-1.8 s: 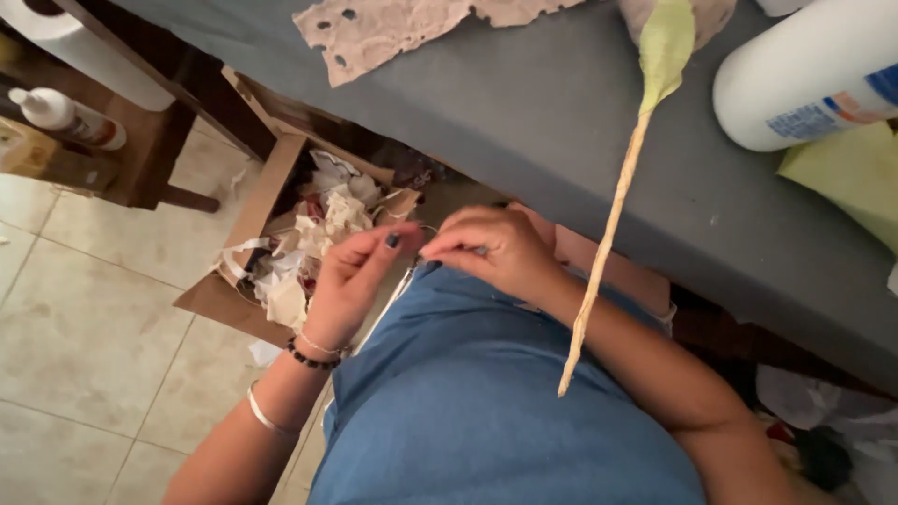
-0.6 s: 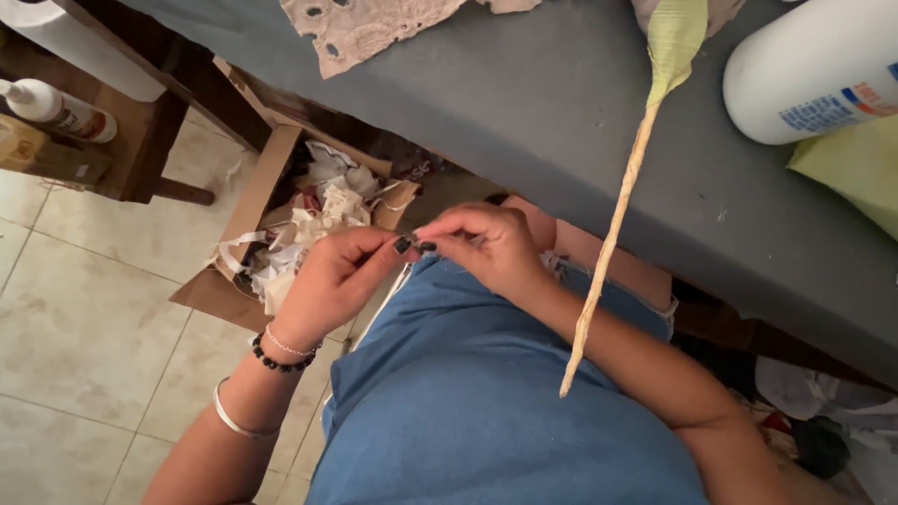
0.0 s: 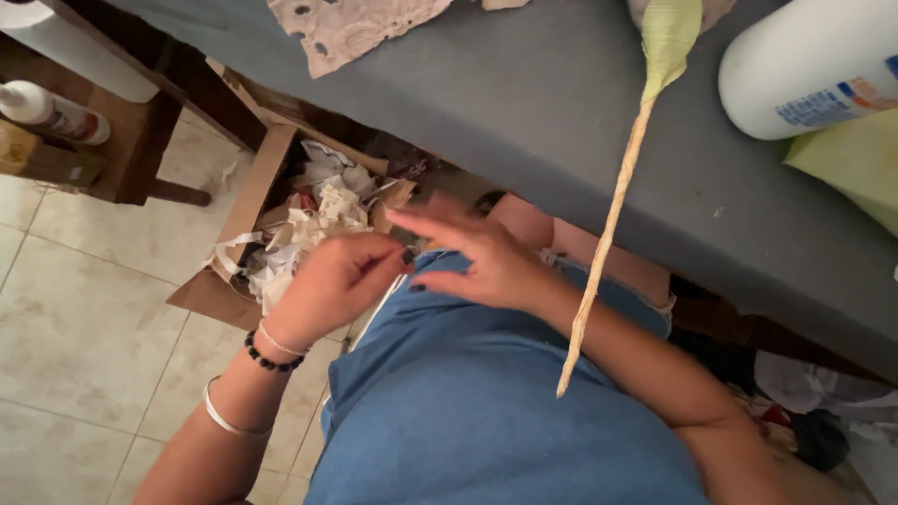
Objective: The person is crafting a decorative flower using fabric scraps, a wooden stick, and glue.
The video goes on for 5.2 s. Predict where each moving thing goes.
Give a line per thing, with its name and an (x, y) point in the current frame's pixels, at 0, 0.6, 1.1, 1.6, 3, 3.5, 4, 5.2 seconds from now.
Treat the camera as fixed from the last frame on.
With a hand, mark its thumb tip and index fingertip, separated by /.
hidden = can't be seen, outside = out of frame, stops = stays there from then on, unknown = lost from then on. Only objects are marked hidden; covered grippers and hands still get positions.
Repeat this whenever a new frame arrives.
piece of jute twine: (411, 255) (411, 207) (441, 245) (422, 213) (427, 221) (417, 229) (455, 213) (401, 194)
left hand: (404, 262)/(405, 270) (339, 234)/(345, 236) (433, 248)/(439, 220) (378, 188)/(387, 198) (395, 238)/(398, 242) (371, 267)/(375, 255) (444, 236)/(461, 229) (362, 230)/(423, 195)
right hand: (419, 266)/(395, 212) (478, 186)/(471, 209) (445, 222)/(443, 212) (440, 222)/(433, 221) (462, 202)/(456, 196) (458, 205)/(455, 202) (473, 199)/(462, 199) (414, 261)/(419, 227)

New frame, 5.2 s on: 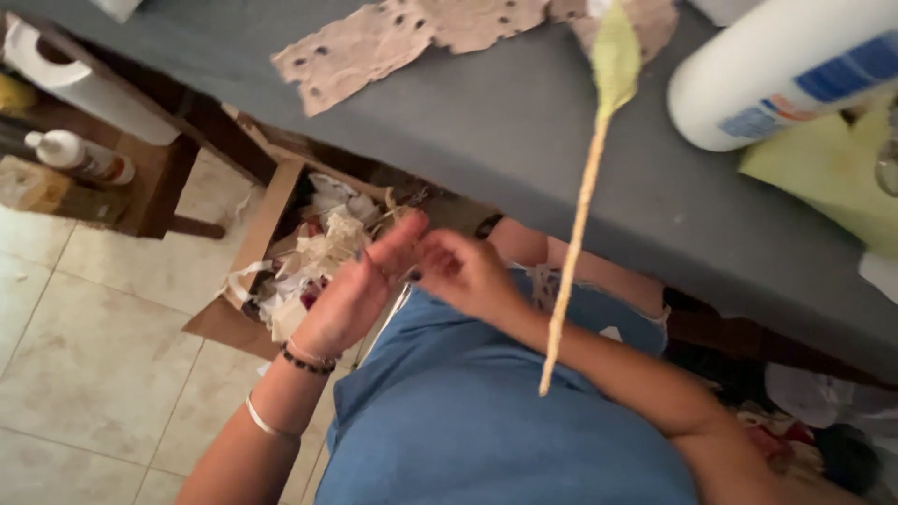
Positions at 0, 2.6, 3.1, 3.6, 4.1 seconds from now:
piece of jute twine: (397, 217) hidden (348, 253) (343, 254) (326, 272)
metal scissors: (888, 157) hidden (488, 286) (421, 296) (411, 297)
left hand: (361, 251)/(418, 218) (323, 247)/(360, 213) (303, 244)/(378, 224) (303, 250)/(378, 237) (343, 288)/(367, 279)

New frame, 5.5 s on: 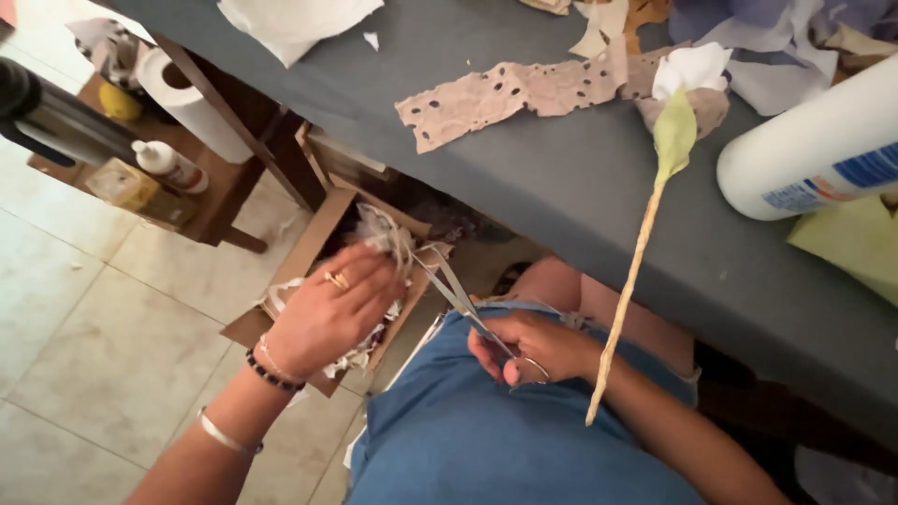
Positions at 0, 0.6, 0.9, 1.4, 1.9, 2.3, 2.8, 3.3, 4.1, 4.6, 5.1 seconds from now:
piece of jute twine: (396, 241) (402, 301) (423, 305) (441, 300) (405, 328) (435, 262) (581, 290) outside outside outside (734, 355)
metal scissors: (474, 318) (494, 331) (494, 330) (490, 299) (500, 290) (525, 329) outside outside stops
left hand: (399, 295)/(400, 288) (403, 380)/(412, 366) (419, 388)/(430, 380) (418, 362)/(423, 365) (396, 338)/(404, 335) (394, 309)/(421, 268) (392, 334)/(402, 325) (856, 477)/outside outside outside (681, 367)/(705, 354)
right hand: (510, 382)/(485, 365) (578, 376)/(514, 385) (579, 371)/(512, 383) (560, 362)/(499, 358) (533, 373)/(518, 357) (533, 383)/(544, 343) outside outside outside outside (799, 395)/(776, 377)

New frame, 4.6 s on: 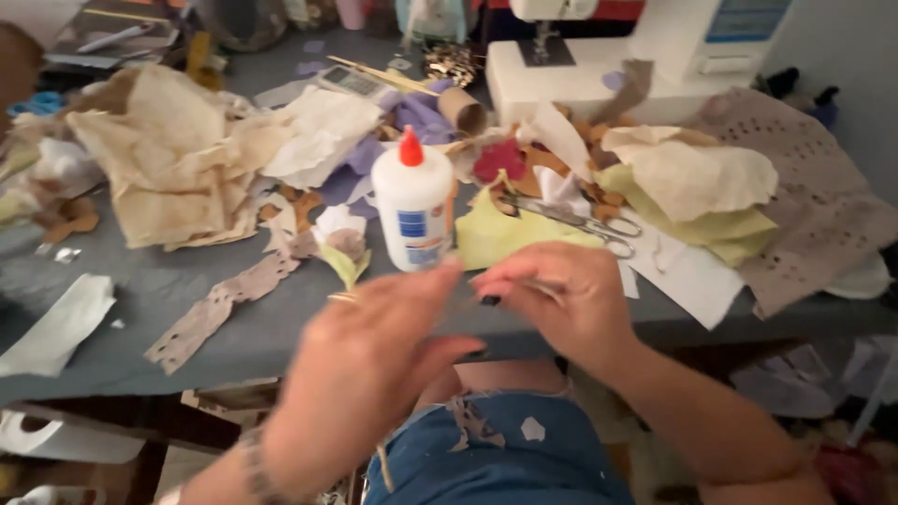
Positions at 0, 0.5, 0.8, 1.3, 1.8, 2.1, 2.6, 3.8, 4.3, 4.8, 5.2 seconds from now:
fabric flower on a wrapped stick: (348, 281) (348, 281) (348, 281) (360, 340) (377, 329) (380, 331) (439, 312) (514, 300) (527, 298) stops
piece of jute twine: (470, 299) (338, 382) (242, 428) (287, 326) (406, 307) (410, 317) (444, 328) hidden (530, 291) (517, 279) (519, 293)
left hand: (470, 345)/(462, 273) (256, 417)/(282, 398) (195, 477)/(198, 454) (271, 358)/(279, 348) (354, 327)/(369, 337) (372, 329)/(362, 346) (440, 322)/(439, 325) (474, 326)/(479, 308) (519, 296)/(527, 294) (516, 301)/(515, 297) (509, 302)/(511, 297)
right hand: (485, 285)/(480, 286) (425, 374)/(422, 370) (383, 392)/(364, 389) (383, 409)/(372, 401) (404, 396)/(392, 392) (403, 404)/(394, 388) (449, 343)/(470, 304) (530, 292)/(531, 293) (536, 287)/(536, 277) (535, 243)/(521, 217) (526, 291)/(519, 289)

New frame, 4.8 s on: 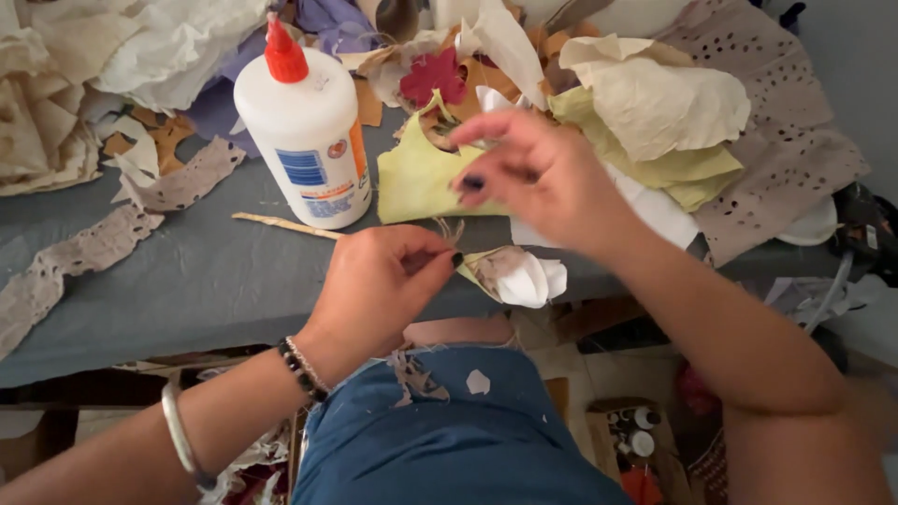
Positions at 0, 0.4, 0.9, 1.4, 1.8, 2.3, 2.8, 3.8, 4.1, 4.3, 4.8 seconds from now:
fabric flower on a wrapped stick: (460, 262) (456, 262) (446, 261) (442, 250) (441, 253) (436, 244) (440, 243) (433, 256) (430, 254) (431, 254) (414, 187)
piece of jute twine: (450, 233) (452, 252) (451, 246) (450, 240) (446, 239) (441, 237) (452, 226) (443, 242) (440, 243) (439, 240) (428, 161)
left hand: (449, 260)/(448, 254) (440, 263)/(444, 255) (435, 252)/(435, 267) (435, 254)/(439, 236) (420, 251)/(434, 252) (424, 239)/(434, 236) (422, 241)/(433, 241) (426, 280)/(416, 285) (426, 288)/(418, 297) (425, 290)/(417, 304) (430, 231)/(437, 241)
right hand: (469, 193)/(452, 158) (459, 251)/(451, 248) (447, 250)/(468, 250) (451, 242)/(462, 238) (436, 232)/(451, 226) (446, 242)/(445, 236) (460, 224)/(460, 220) (446, 220)/(467, 218) (437, 212)/(463, 211) (432, 211)/(455, 207) (453, 124)/(418, 117)

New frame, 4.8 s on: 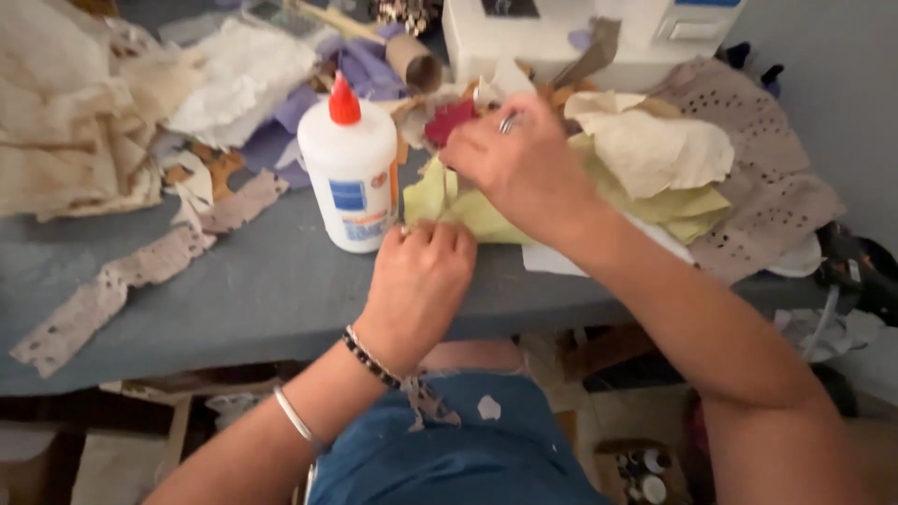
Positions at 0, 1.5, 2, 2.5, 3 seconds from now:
fabric flower on a wrapped stick: (436, 213) (418, 247) stops
piece of jute twine: (448, 192) (457, 224) stops
clear-framed eyeglasses: hidden hidden hidden (441, 472) (110, 157)
left hand: (451, 251)/(457, 260) outside unknown
right hand: (473, 159)/(445, 153) outside unknown

